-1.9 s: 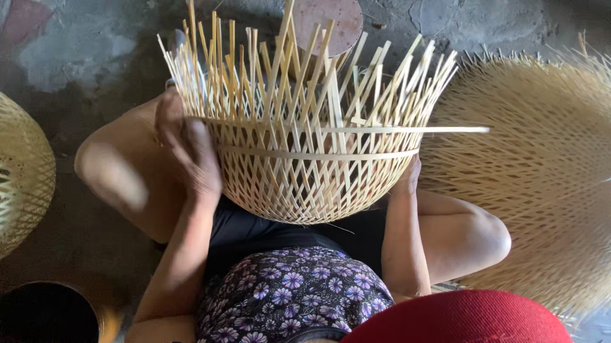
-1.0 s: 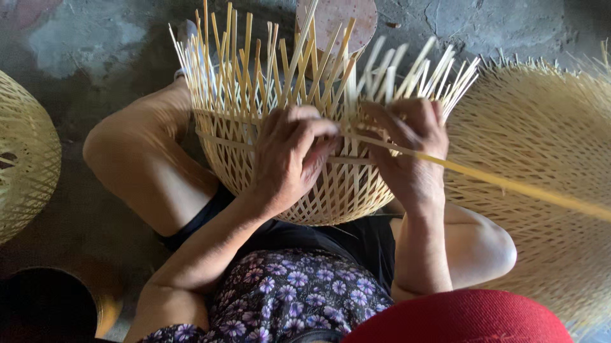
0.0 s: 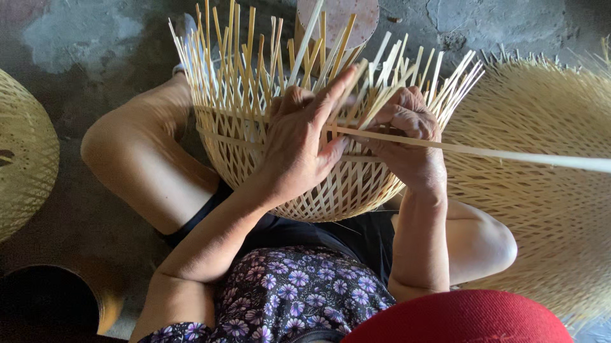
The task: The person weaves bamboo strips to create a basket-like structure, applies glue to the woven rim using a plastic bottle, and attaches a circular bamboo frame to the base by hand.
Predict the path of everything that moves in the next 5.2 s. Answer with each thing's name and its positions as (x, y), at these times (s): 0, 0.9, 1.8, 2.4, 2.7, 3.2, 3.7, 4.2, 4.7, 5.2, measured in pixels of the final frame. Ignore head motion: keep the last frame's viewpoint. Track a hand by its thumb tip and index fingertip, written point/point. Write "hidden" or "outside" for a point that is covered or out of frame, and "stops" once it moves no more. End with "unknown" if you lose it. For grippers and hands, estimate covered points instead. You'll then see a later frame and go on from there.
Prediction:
long thin bamboo strip: (468, 150) (468, 158) (466, 158) (466, 162) (464, 163) (467, 200) (479, 158) (422, 137) (388, 139) (384, 140)
left hand: (348, 139)/(344, 69) (362, 139)/(363, 122) (356, 141)/(368, 91) (359, 144)/(371, 94) (356, 144)/(371, 122) (368, 148)/(364, 79) (352, 135)/(373, 93) (352, 126)/(369, 86) (350, 121)/(377, 90) (360, 143)/(378, 88)
right hand: (353, 134)/(367, 123) (382, 121)/(393, 119) (376, 134)/(388, 119) (370, 141)/(390, 134) (377, 134)/(390, 134) (365, 131)/(376, 115) (391, 156)/(399, 158) (403, 140)/(417, 124) (389, 146)/(398, 126) (388, 144)/(397, 131)

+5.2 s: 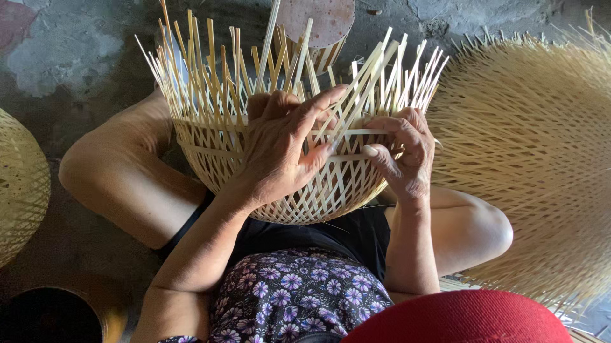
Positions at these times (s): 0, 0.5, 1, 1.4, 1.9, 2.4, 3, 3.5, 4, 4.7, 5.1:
partly woven bamboo basket: (298, 138) (300, 138) (296, 134) (296, 137) (295, 137) (277, 122) (272, 119) (298, 128) (291, 134) (297, 132) (299, 133)
long thin bamboo strip: (368, 131) (358, 131) (352, 128) (350, 126) (354, 130) (362, 121) (361, 117) (393, 124) (482, 127) (489, 132) (488, 134)
left hand: (333, 143)/(336, 86) (338, 154)/(319, 111) (324, 196)/(302, 144) (320, 146)/(306, 154) (337, 158)/(328, 123) (340, 144)/(340, 108) (341, 150)/(337, 108) (349, 151)/(344, 110) (351, 151)/(343, 112) (339, 138)/(340, 93) (339, 136)/(342, 92)
right hand: (364, 140)/(371, 126) (370, 126)/(376, 127) (369, 123)/(375, 124) (368, 123)/(375, 124) (365, 125)/(368, 125) (365, 114)/(365, 110) (363, 116)/(364, 110) (370, 124)/(377, 113) (367, 127)/(382, 117) (403, 129)/(421, 108) (385, 127)/(392, 106)

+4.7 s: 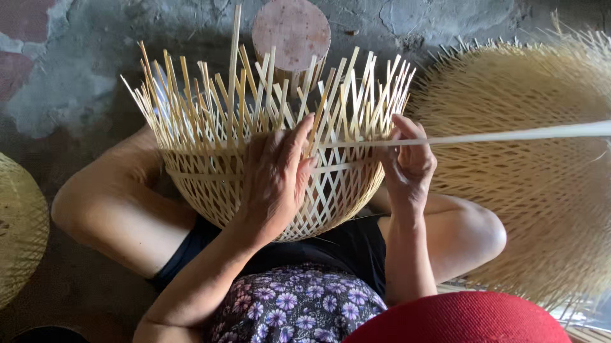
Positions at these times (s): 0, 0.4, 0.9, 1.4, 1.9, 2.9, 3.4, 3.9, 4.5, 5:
partly woven bamboo basket: (272, 157) (274, 158) (280, 154) (287, 153) (288, 152) (285, 153) (284, 156) stops
long thin bamboo strip: (458, 139) (456, 142) (443, 145) (433, 143) (434, 144) (428, 142) (428, 150) (436, 149) (436, 153) (434, 142)
left hand: (315, 159)/(306, 117) (314, 156)/(309, 116) (318, 154)/(314, 142) (320, 152)/(315, 140) (316, 148)/(313, 139) (313, 149)/(311, 134) (314, 154)/(313, 131) (324, 161)/(316, 125) (331, 163)/(318, 137) (330, 156)/(330, 136)
right hand: (379, 142)/(392, 120) (359, 142)/(362, 122) (340, 145)/(345, 132) (343, 144)/(345, 127) (340, 154)/(341, 137) (336, 137)/(345, 113) (338, 148)/(343, 138) (358, 147)/(361, 134) (344, 149)/(353, 145) (350, 143)/(358, 138)

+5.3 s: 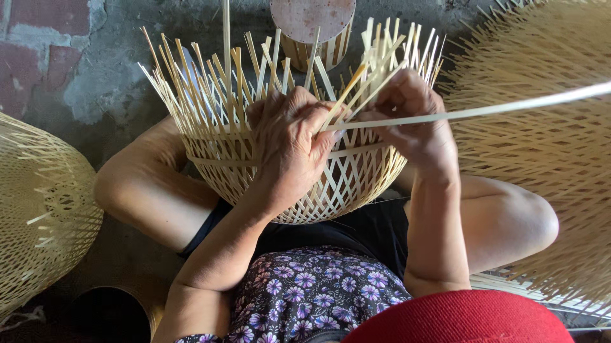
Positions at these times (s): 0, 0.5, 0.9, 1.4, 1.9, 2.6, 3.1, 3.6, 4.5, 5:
long thin bamboo strip: (468, 113) (461, 116) (460, 116) (466, 121) (454, 119) (362, 115) (359, 110) (357, 108) (357, 114) (358, 115)
left hand: (342, 132)/(342, 112) (343, 145)/(332, 97) (335, 150)/(324, 95) (334, 143)/(325, 97) (330, 138)/(320, 103) (324, 134)/(310, 98) (321, 199)/(296, 148) (326, 238)/(307, 162) (313, 220)/(292, 135) (323, 192)/(302, 134)
right hand: (365, 116)/(379, 99) (350, 128)/(350, 116) (349, 130)/(356, 114) (364, 128)/(367, 115) (362, 108)/(369, 101) (357, 114)/(366, 107) (360, 109)/(371, 103) (357, 107)/(369, 100) (359, 113)/(370, 106) (362, 113)/(373, 108)

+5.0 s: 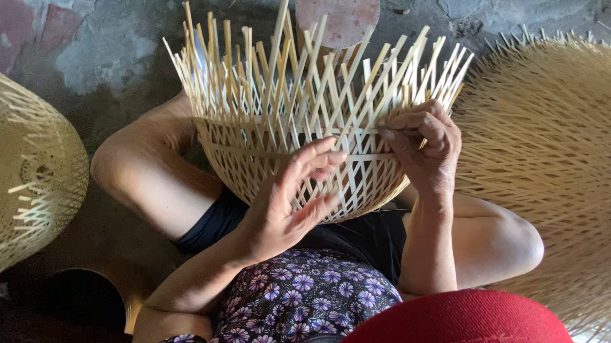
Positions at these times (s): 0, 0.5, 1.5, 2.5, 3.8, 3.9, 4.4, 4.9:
partly woven bamboo basket: (317, 133) (320, 131) (321, 130) (311, 128) (307, 129) (304, 127) (299, 124) (343, 121)
long thin bamboo strip: (380, 131) (384, 130) (380, 130) (503, 120) (411, 142) (383, 125) hidden hidden
left hand: (339, 200)/(330, 139) (359, 210)/(345, 130) (346, 165)/(330, 114) (352, 153)/(357, 111) (346, 142)/(363, 115) (345, 138)/(361, 114) (354, 146)/(359, 119) (340, 131)/(347, 103)
right hand: (383, 129)/(396, 126) (384, 129)/(397, 125) (380, 131)/(395, 126) (379, 131)/(390, 127) (380, 131)/(385, 140) (379, 128)/(384, 137) (480, 160)/(480, 173) outside

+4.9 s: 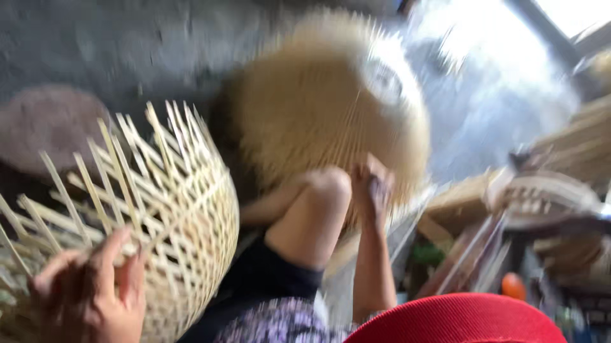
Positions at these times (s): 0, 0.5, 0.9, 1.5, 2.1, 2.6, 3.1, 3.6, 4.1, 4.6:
partly woven bamboo basket: (134, 243) (129, 237) (132, 228) (146, 224) (134, 232) (141, 221) (122, 234) (114, 238) (124, 232) (75, 264)
small plastic glue bottle with red nozzle: hidden hidden hidden (307, 232) hidden hidden (347, 223) (304, 176) (263, 175) (255, 179)
left hand: (138, 253)/(122, 227) (134, 264)/(118, 239) (118, 281)/(101, 270) (107, 294)/(82, 275) (116, 263)/(102, 238) (146, 249)/(129, 223) (147, 235)/(128, 214) (157, 240)/(139, 217) (158, 241)/(142, 218) (157, 249)/(142, 226)
right hand: (357, 161)/(361, 159) (318, 180)/(322, 175) (272, 224)/(275, 213) (277, 229)/(280, 217) (325, 246)/(335, 234) (322, 246)/(331, 235) (327, 219)/(339, 207) (292, 184)/(296, 160) (261, 179)/(257, 158) (262, 191)/(258, 180)

